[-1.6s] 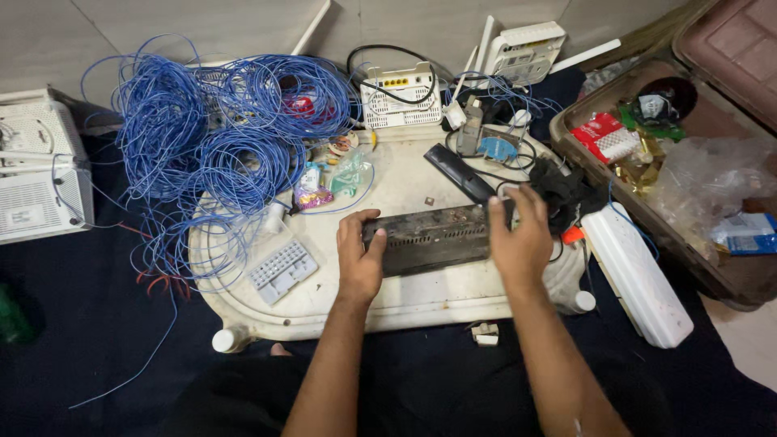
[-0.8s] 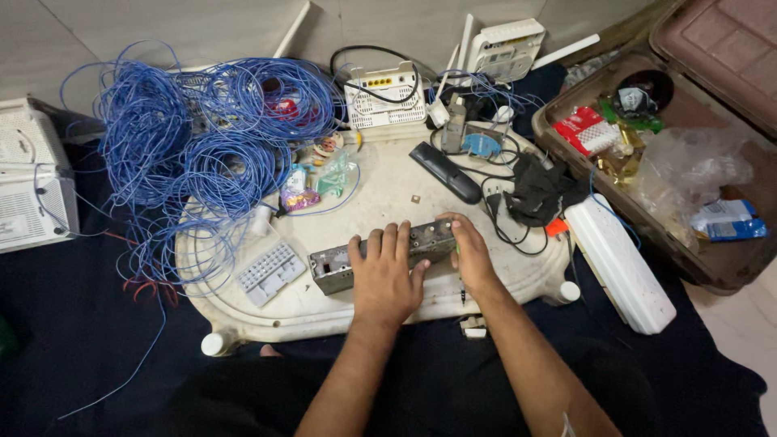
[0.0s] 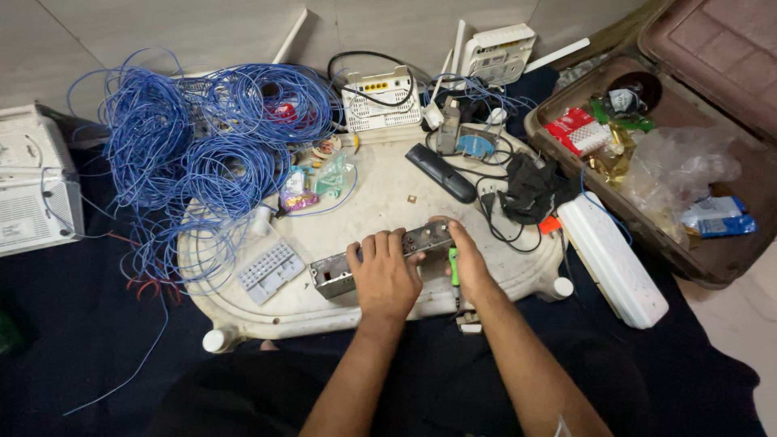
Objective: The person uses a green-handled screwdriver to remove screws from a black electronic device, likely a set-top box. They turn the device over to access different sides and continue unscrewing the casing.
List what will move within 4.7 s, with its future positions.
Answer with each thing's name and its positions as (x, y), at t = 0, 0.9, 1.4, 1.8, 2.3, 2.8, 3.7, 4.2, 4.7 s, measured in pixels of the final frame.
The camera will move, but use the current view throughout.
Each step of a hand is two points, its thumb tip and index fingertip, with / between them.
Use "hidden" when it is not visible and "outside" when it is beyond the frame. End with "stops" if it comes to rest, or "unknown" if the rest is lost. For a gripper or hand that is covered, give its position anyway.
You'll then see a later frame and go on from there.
black set-top box: (382, 257) (410, 263) (418, 259) (415, 245) (419, 243) (426, 238) (402, 239) (397, 239) (394, 225)
green-handled screwdriver: (455, 272) hidden hidden hidden hidden hidden (475, 237) (470, 239) (473, 228)
left hand: (421, 254)/(400, 229) (326, 252)/(349, 236) (343, 248)/(362, 235) (377, 252)/(351, 225) (409, 259)/(401, 222) (400, 259)/(395, 211) (363, 251)/(336, 246) (426, 253)/(401, 216) (412, 229)/(393, 200)
right hand: (457, 225)/(434, 223) (355, 287)/(352, 245) (370, 279)/(363, 246) (412, 249)/(421, 221) (479, 215)/(470, 217) (497, 210)/(481, 214) (456, 237)/(459, 224) (450, 264)/(456, 222) (438, 246)/(445, 207)

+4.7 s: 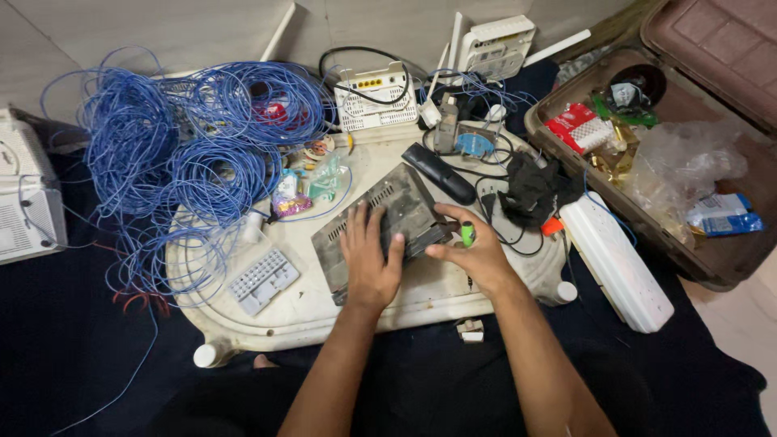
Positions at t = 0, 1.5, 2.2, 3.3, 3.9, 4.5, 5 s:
black set-top box: (382, 233) (379, 236) (420, 216) (408, 240) (363, 236) stops
green-handled screwdriver: (467, 243) (435, 265) (475, 238) (403, 284) (403, 295) stops
left hand: (401, 237)/(381, 206) (373, 200)/(368, 188) (420, 276)/(361, 229) (363, 266)/(331, 233) (320, 236)/(297, 236) (318, 245)/(307, 231) (312, 244)/(302, 232)
right hand: (430, 254)/(436, 211) (393, 260)/(401, 211) (441, 227)/(467, 190) (386, 303)/(384, 264) (369, 296)/(369, 266) (375, 289)/(372, 258) (371, 293)/(371, 258)

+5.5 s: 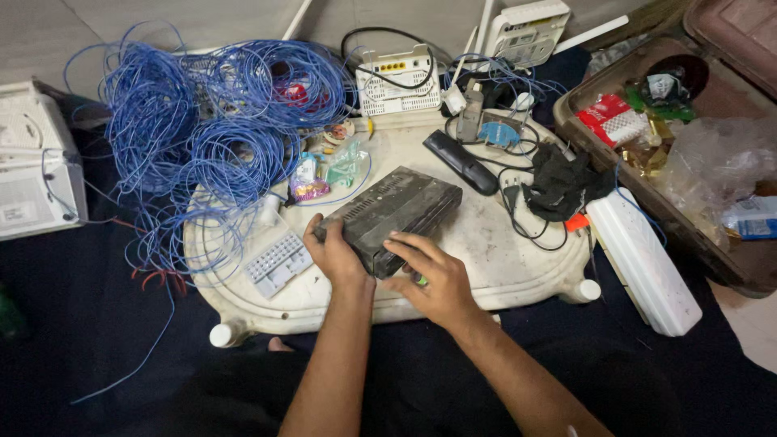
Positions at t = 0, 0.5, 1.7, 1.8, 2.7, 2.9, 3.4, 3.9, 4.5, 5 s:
black set-top box: (393, 218) (393, 217) (438, 208) (439, 207) (438, 200) (438, 201) (436, 202) (415, 204) (441, 212) (439, 218)
green-handled screwdriver: (421, 280) (422, 272) (518, 224) (522, 223) (499, 233) (506, 234) (460, 256) (484, 237) (488, 236) (473, 235)
black power cord with plug: (521, 222) (521, 222) (514, 199) (512, 200) (493, 225) (490, 252) (502, 234) (498, 217) (500, 231) (516, 233)
left hand: (335, 220)/(319, 211) (345, 222)/(324, 217) (386, 239)/(389, 199) (388, 239)/(391, 200) (404, 227)/(387, 193) (403, 226)/(388, 194) (402, 227)/(391, 205) (377, 228)/(355, 208) (406, 243)/(382, 232) (360, 257)/(360, 252)
right hand: (390, 283)/(390, 244) (386, 277)/(388, 249) (504, 216)/(511, 216) (505, 211)/(512, 212) (470, 226)/(476, 248) (478, 230)/(485, 233) (445, 266)/(448, 252) (464, 239)/(460, 241) (473, 235)/(473, 241) (450, 230)/(462, 220)

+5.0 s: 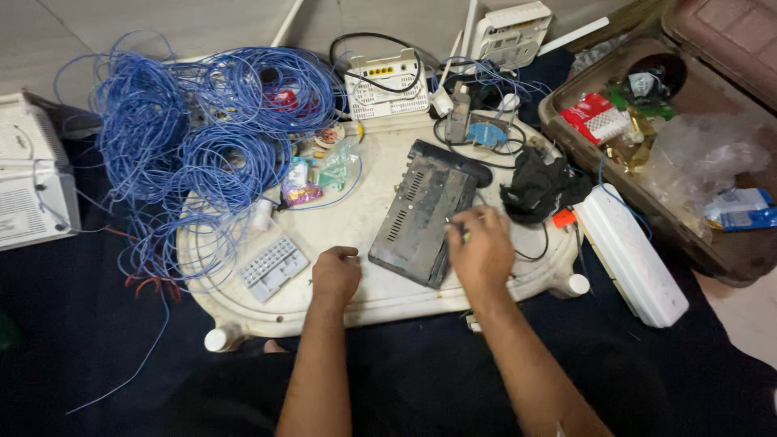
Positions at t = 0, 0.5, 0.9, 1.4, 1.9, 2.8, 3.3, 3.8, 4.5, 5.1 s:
green-handled screwdriver: (465, 237) (430, 262) (461, 246) (442, 259) (462, 251) (476, 242) (480, 247) (502, 241) (496, 239) (482, 234)
black power cord with plug: (498, 233) (486, 245) stops
left hand: (355, 260)/(354, 255) (312, 274)/(312, 270) (305, 278)/(304, 278) (408, 258)/(408, 252) (397, 254)/(383, 239) (390, 233)/(382, 233) (391, 217)/(404, 214) (405, 210)/(409, 206) (408, 210)/(400, 207) (385, 212)/(384, 208)
right hand: (441, 232)/(453, 221) (415, 280)/(418, 251) (433, 247)/(439, 237) (413, 262)/(410, 244) (437, 258)/(441, 248) (442, 241)/(445, 233) (451, 258)/(451, 244) (462, 250)/(465, 236) (459, 242)/(466, 225) (447, 220)/(447, 208)

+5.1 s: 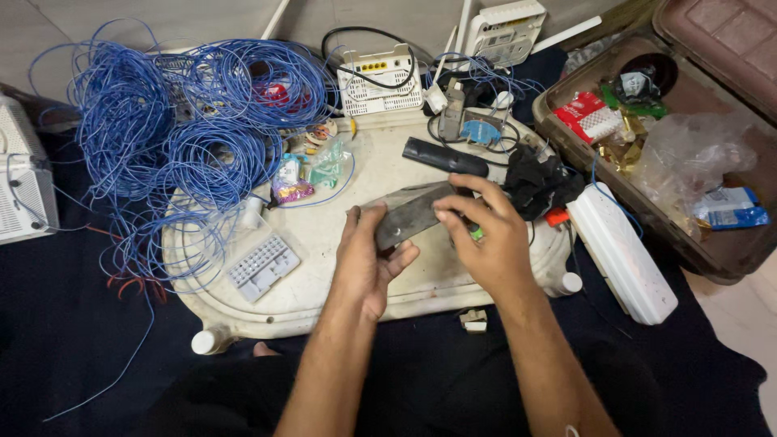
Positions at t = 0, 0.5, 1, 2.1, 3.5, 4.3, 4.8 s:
black set-top box: (415, 214) (411, 208) (422, 198) (418, 207) stops
green-handled screwdriver: (476, 231) (469, 215) (474, 209) (493, 194) stops
left hand: (378, 208)/(376, 204) (405, 205)/(351, 165) (437, 211)/(438, 179) (428, 230)/(426, 197) (442, 230)/(428, 206) (433, 220)/(428, 202) (430, 219)/(426, 197)
right hand: (441, 216)/(441, 204) (443, 198)/(442, 187) (445, 194)/(447, 180) (476, 172)/(505, 156) (469, 179)/(496, 161) stops

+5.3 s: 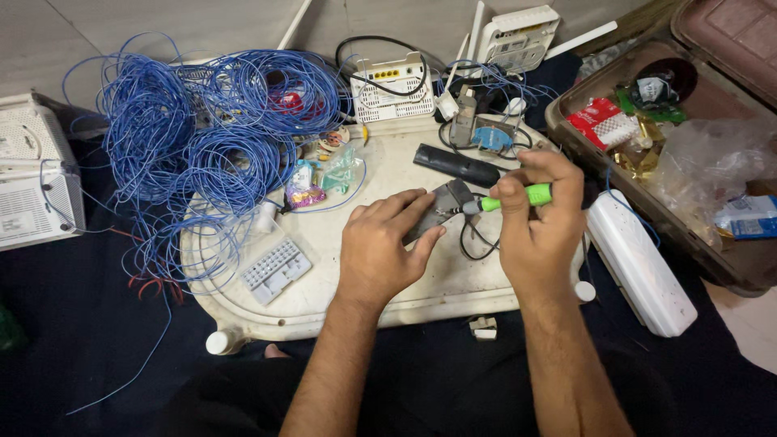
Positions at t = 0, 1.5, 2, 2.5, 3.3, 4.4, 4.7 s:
green-handled screwdriver: (505, 199) (466, 193) (467, 200) (470, 204) (450, 203) (436, 224) (436, 222)
right hand: (506, 178)/(527, 157) (456, 182)/(469, 160) (469, 192)/(474, 169) (479, 196)/(484, 174) (446, 205)/(440, 174) (444, 232)/(428, 207) (439, 209)/(435, 189)

